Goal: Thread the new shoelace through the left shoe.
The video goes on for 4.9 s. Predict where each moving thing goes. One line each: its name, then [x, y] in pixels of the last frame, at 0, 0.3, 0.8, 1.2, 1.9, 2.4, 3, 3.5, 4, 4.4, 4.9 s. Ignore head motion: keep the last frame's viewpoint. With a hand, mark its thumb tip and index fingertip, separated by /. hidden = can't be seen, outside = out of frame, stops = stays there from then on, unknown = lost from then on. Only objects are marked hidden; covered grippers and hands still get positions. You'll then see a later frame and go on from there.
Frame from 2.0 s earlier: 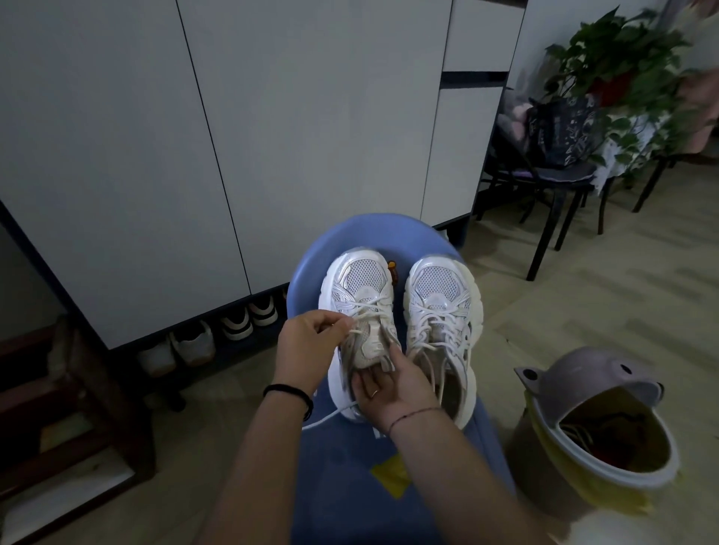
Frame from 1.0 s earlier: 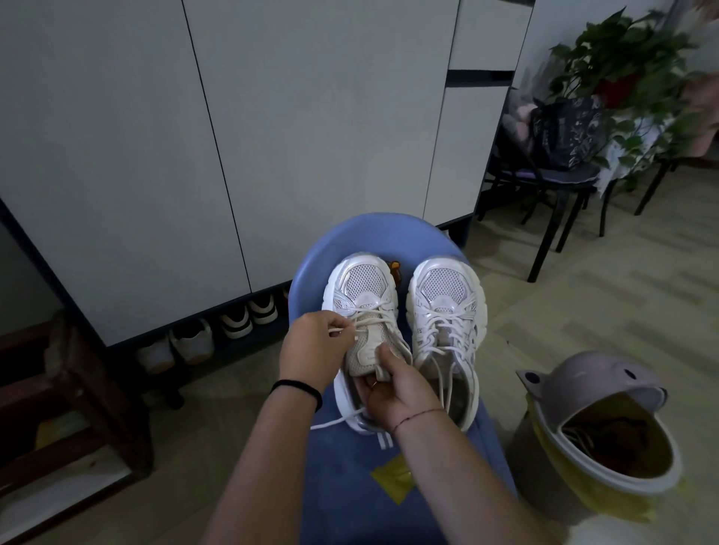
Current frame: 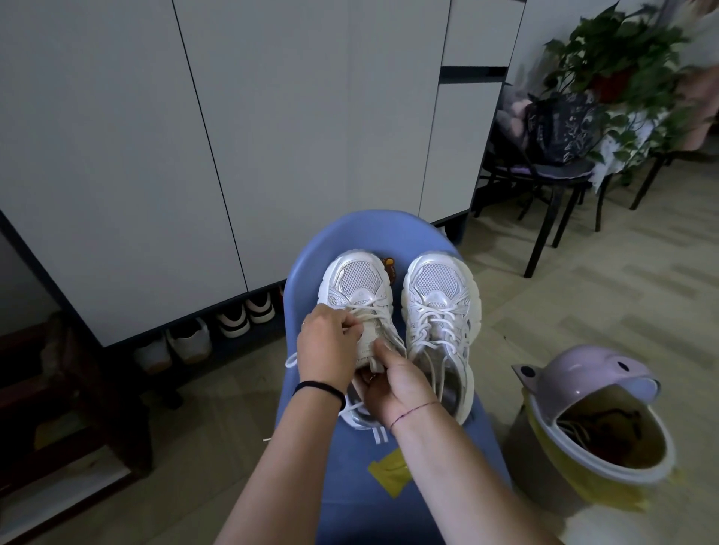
white shoelace: [359, 311] [358, 313] [349, 323] [359, 316] [350, 316] [380, 328] [379, 322] [371, 327] [365, 320] stops
left hand: [357, 322]/[357, 325] [346, 318]/[346, 345] [367, 324]/[399, 351] [362, 320]/[397, 328] [348, 321]/[379, 322] [346, 318]/[364, 319] [340, 318]/[362, 321] [338, 316]/[363, 324] [378, 344]/[394, 367] [396, 385]/[399, 392] [368, 326]/[374, 343]
right hand: [366, 338]/[352, 340] [369, 337]/[347, 339] [374, 340]/[365, 363] [385, 321]/[380, 312] [378, 316]/[376, 320] [458, 298]/[461, 281] [435, 301]/[437, 313] [436, 311]/[437, 294] [388, 344]/[380, 341] [401, 337]/[383, 338] [378, 324]/[364, 327]

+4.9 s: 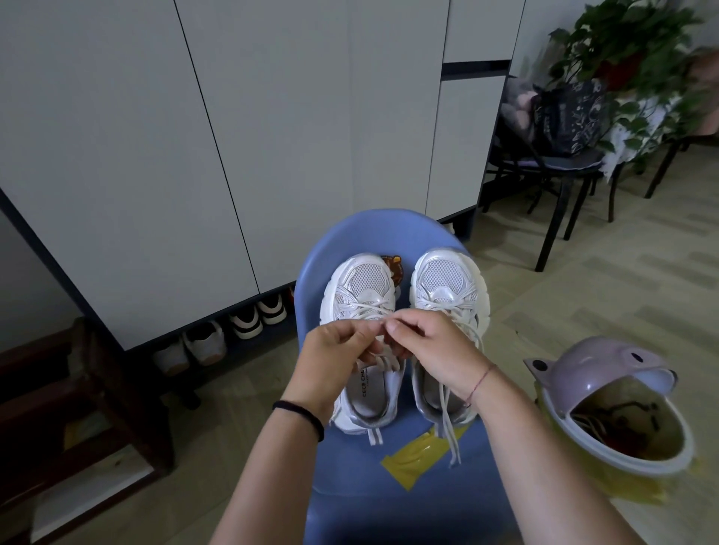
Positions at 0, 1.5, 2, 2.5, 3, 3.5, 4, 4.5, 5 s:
left hand: [375, 323]/[383, 339] [374, 330]/[380, 338] [363, 325]/[372, 329] [370, 320]/[383, 359] [374, 333]/[393, 348] [362, 324]/[384, 334] [352, 326]/[377, 331] [352, 326]/[378, 330] [340, 329]/[381, 335]
right hand: [386, 321]/[372, 323] [417, 314]/[397, 287] [393, 315]/[388, 319] [396, 319]/[391, 319] [397, 320]/[394, 324] [392, 324]/[388, 330] [382, 323]/[378, 328] [378, 321]/[372, 327] [383, 320]/[380, 316]

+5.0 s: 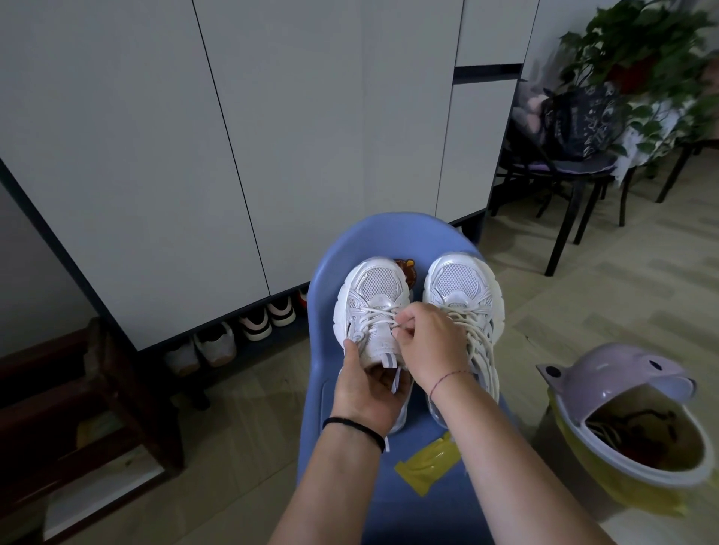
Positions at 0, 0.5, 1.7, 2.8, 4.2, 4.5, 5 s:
white shoelace: [381, 318] [379, 317] [365, 317] [378, 327] [368, 326] [356, 327] [355, 318]
left hand: [355, 332]/[396, 339] [365, 333]/[395, 337] [355, 331]/[393, 371] [339, 324]/[343, 324] [287, 331]/[301, 338] [224, 347]/[233, 343] [302, 335]/[311, 335]
right hand: [398, 324]/[395, 320] [399, 322]/[392, 328] [375, 299]/[371, 302] [382, 341]/[370, 361] [381, 354]/[378, 363] [383, 353]/[383, 361] [370, 354]/[363, 373]

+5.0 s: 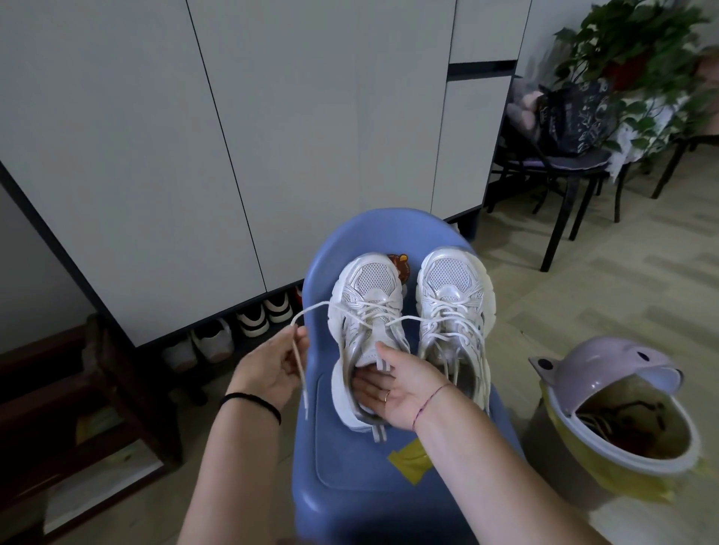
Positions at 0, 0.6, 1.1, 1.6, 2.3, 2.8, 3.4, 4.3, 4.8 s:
white shoelace: [348, 311] [347, 323] [351, 315] [351, 315] [349, 319] [353, 318] [364, 316] [368, 319] [376, 317]
left hand: [296, 328]/[305, 328] [314, 308]/[327, 306] [354, 315]/[355, 321] [352, 320]/[354, 327] [350, 330]/[347, 323] [357, 330]/[353, 333] [359, 330]/[361, 343] [347, 332]/[342, 360] [350, 330]/[343, 361]
right hand: [363, 347]/[356, 365] [362, 344]/[358, 356] [366, 326]/[362, 332] [362, 322]/[359, 327] [358, 333]/[374, 353] [374, 335]/[355, 335] [386, 327]/[377, 340] [372, 329]/[373, 346] [386, 322]/[387, 312]

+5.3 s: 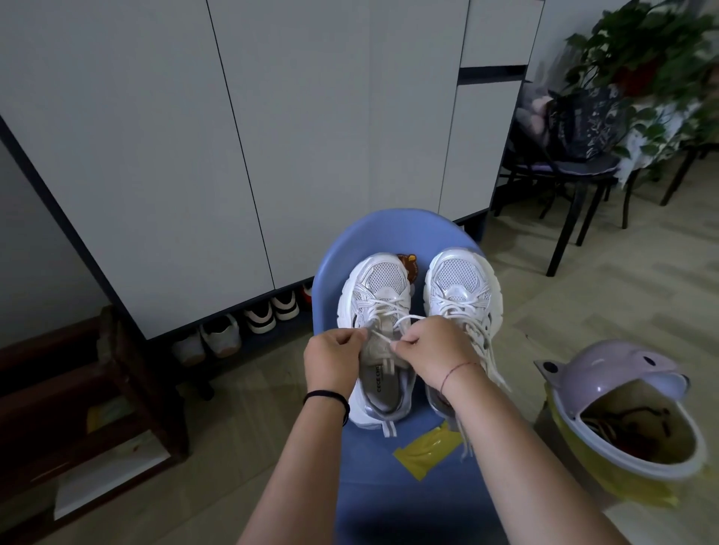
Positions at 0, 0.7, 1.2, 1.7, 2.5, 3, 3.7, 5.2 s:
white shoelace: [388, 320] [389, 326] [403, 320] [403, 315] [405, 318] [403, 318] [398, 314] [392, 318]
left hand: [364, 328]/[367, 348] [371, 325]/[361, 324] [429, 345]/[432, 359] [408, 328]/[414, 342] [408, 327]/[414, 343] [414, 327]/[418, 352] [398, 336]/[402, 340] [387, 348]/[395, 344]
right hand: [393, 342]/[416, 366] [431, 328]/[427, 340] [434, 304]/[428, 293] [406, 314]/[407, 326] [413, 322]/[412, 328] [426, 324]/[419, 326] [409, 327]/[400, 328] [385, 340]/[396, 340]

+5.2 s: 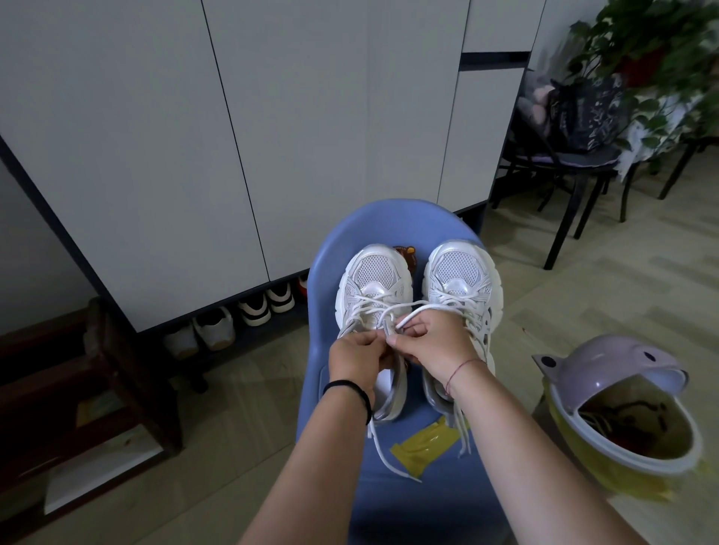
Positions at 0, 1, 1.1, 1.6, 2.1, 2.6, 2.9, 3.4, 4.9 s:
white shoelace: [390, 312] [367, 319] [368, 321] [386, 321] [379, 316] [369, 319] [374, 313] stops
left hand: [385, 343]/[393, 339] [292, 320]/[304, 322] [285, 326]/[297, 329] [386, 327]/[383, 312] [357, 300]/[356, 312] [285, 299]/[296, 310] [333, 310]/[344, 337] [374, 323]/[386, 351] [354, 320]/[355, 322]
right hand: [383, 335]/[393, 335] [405, 326]/[414, 347] [404, 326]/[415, 331] [401, 334]/[411, 331] [407, 331]/[428, 347] [408, 333]/[427, 348] [385, 321]/[395, 339] [370, 319]/[373, 327] [367, 333]/[363, 342]

